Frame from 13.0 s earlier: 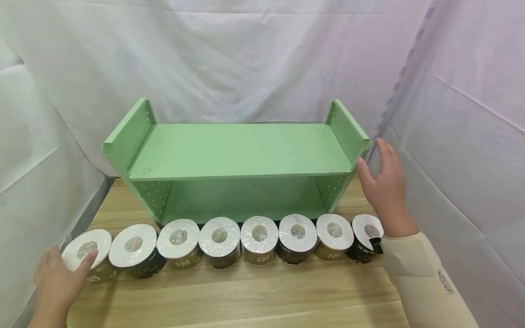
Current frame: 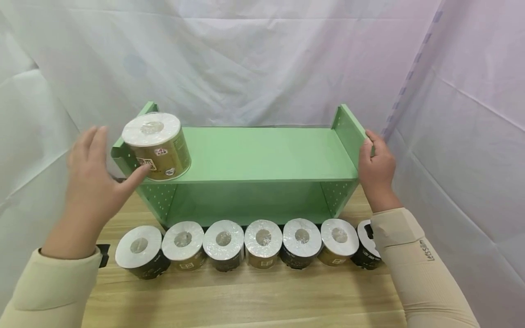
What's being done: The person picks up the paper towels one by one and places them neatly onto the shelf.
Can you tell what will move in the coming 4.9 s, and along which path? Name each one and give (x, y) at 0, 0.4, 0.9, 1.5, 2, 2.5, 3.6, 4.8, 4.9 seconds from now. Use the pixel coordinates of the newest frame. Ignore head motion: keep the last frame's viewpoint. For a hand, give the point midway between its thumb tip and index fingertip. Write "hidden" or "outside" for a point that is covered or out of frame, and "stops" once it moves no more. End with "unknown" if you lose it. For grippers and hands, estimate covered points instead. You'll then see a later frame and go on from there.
left hand: (121, 147) (101, 170) (102, 203) (110, 227) (115, 243) (126, 253) (134, 254) stops

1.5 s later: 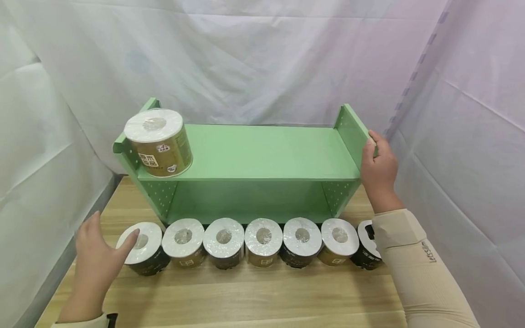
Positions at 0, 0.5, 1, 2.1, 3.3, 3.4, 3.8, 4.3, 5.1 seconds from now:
black-wrapped paper roll: (144, 249) (144, 249) (144, 249) (144, 248) (145, 248) (144, 248) (143, 248) (140, 248) (129, 243)
left hand: (111, 223) (116, 239) (126, 249) (134, 250) (136, 249) (136, 249) (133, 249) (131, 249) (118, 245)

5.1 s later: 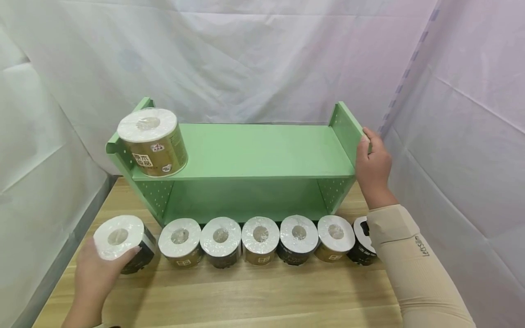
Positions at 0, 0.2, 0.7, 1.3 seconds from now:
left hand: (114, 246) (112, 243) (104, 242) (103, 237)

